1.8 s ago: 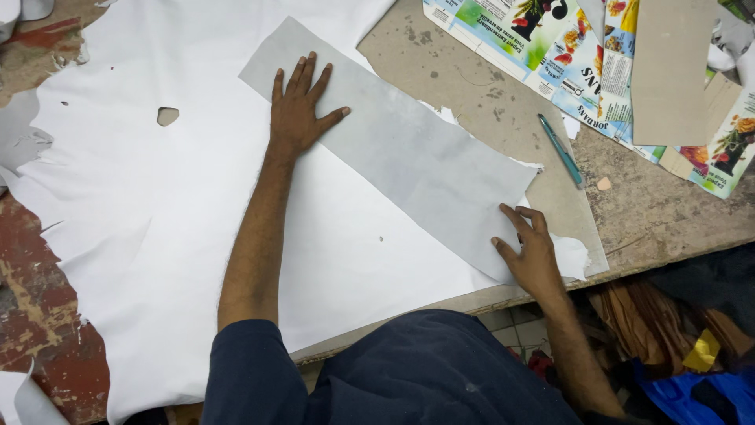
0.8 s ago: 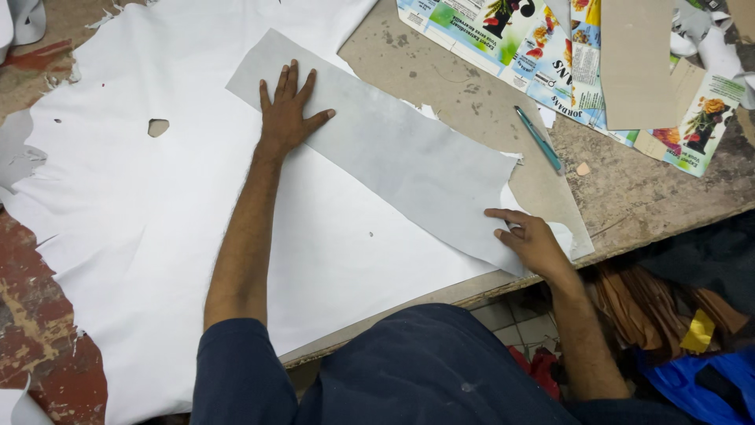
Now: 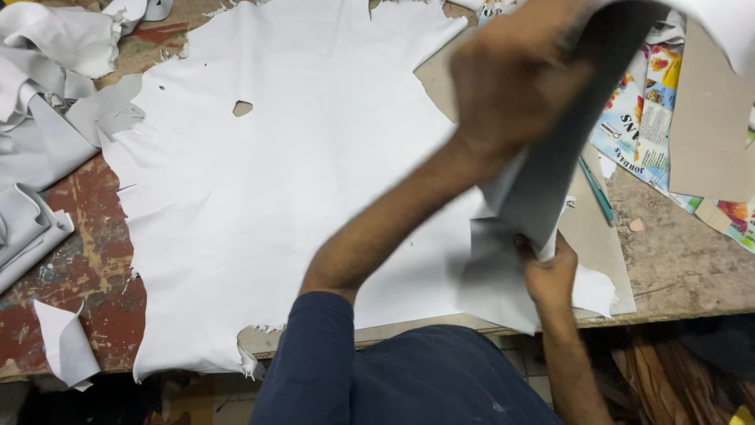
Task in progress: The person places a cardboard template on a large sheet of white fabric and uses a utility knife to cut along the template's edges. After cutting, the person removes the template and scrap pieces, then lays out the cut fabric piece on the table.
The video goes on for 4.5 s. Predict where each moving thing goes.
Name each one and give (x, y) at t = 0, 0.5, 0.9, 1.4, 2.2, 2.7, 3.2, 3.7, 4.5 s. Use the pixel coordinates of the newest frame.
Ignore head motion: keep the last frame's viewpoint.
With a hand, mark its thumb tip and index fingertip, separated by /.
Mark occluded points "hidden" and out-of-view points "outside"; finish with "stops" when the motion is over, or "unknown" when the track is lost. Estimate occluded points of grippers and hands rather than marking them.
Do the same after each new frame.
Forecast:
long gray tapered fabric piece: (543, 165) (427, 183) (421, 164) (403, 158) (420, 157) (421, 143) (425, 147) (420, 152) (406, 132)
left hand: (602, 39)/(568, 25) (380, 119)/(358, 87) (399, 116)/(363, 79) (395, 113)/(359, 74) (392, 110)/(355, 75) (403, 124)/(397, 99) (422, 143)/(405, 99) (401, 152)/(387, 120) (140, 304)/(110, 305)
right hand: (517, 238)/(530, 222) (507, 249)/(521, 231) (510, 260)/(521, 221) (488, 262)/(493, 237) (530, 246)/(540, 226) (536, 221)/(548, 196) (522, 242)/(532, 220) (513, 234)/(521, 215) (505, 221)/(505, 211)

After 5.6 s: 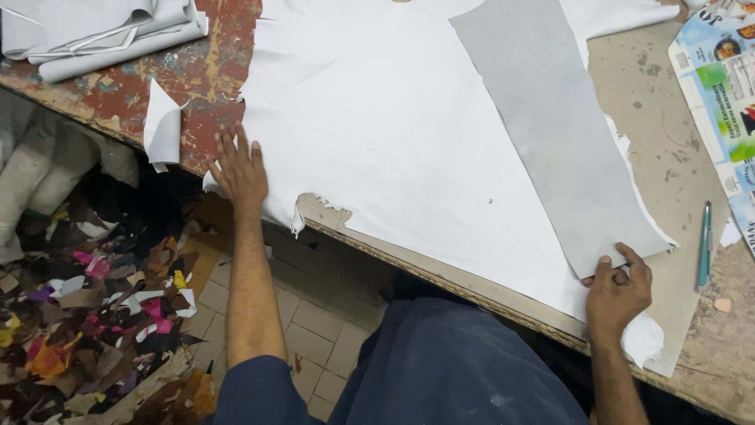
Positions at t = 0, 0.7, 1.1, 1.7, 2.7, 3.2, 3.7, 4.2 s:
long gray tapered fabric piece: (557, 130) (568, 118) (502, 258) (571, 298) (449, 137) (441, 137) (444, 139) (436, 136)
left hand: (258, 142)/(237, 120) (275, 168)/(275, 120) (435, 244)/(458, 239) (447, 278)/(449, 267) (314, 85)/(309, 72) (303, 119)/(293, 103) (305, 122)/(291, 105) (313, 125)/(291, 105)
right hand: (603, 258)/(614, 246) (613, 236)/(643, 205) outside/(488, 424) (711, 262)/(711, 262) (608, 172)/(605, 159) (605, 166)/(607, 154) (608, 167)/(609, 153) (604, 161)/(612, 144)

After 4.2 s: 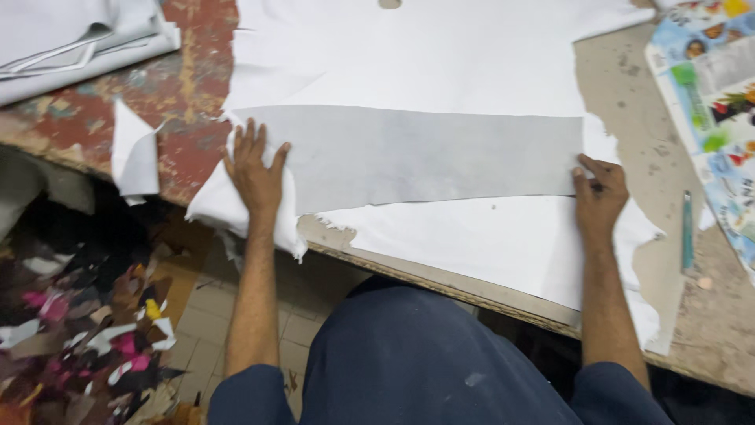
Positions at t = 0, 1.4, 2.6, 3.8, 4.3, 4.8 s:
long gray tapered fabric piece: (419, 155) (436, 157) (436, 154) stops
left hand: (290, 148)/(265, 127) (311, 164)/(290, 141) (304, 143)/(292, 129) (316, 147)/(303, 132) stops
right hand: (576, 172)/(582, 157) (595, 187)/(598, 173) (600, 185)/(597, 175) (603, 190)/(598, 178) (602, 189)/(598, 176) (603, 186)/(606, 173)

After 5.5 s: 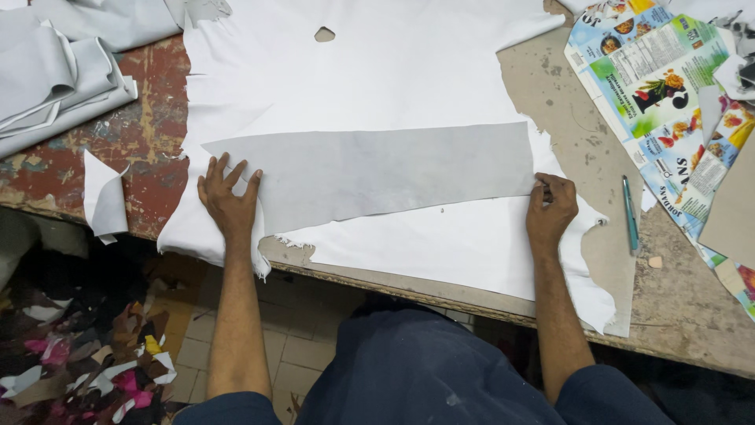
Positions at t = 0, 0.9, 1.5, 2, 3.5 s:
long gray tapered fabric piece: (377, 171) (384, 171) (383, 173) (387, 170) (382, 187)
left hand: (263, 174)/(247, 165) (261, 176)/(249, 166) (255, 175)/(247, 166) (257, 172)/(250, 163) (466, 182)/(471, 181)
right hand: (541, 183)/(540, 174) (536, 184)/(539, 175) (533, 184)/(535, 176) (535, 184)/(535, 177) (455, 213)/(500, 200)

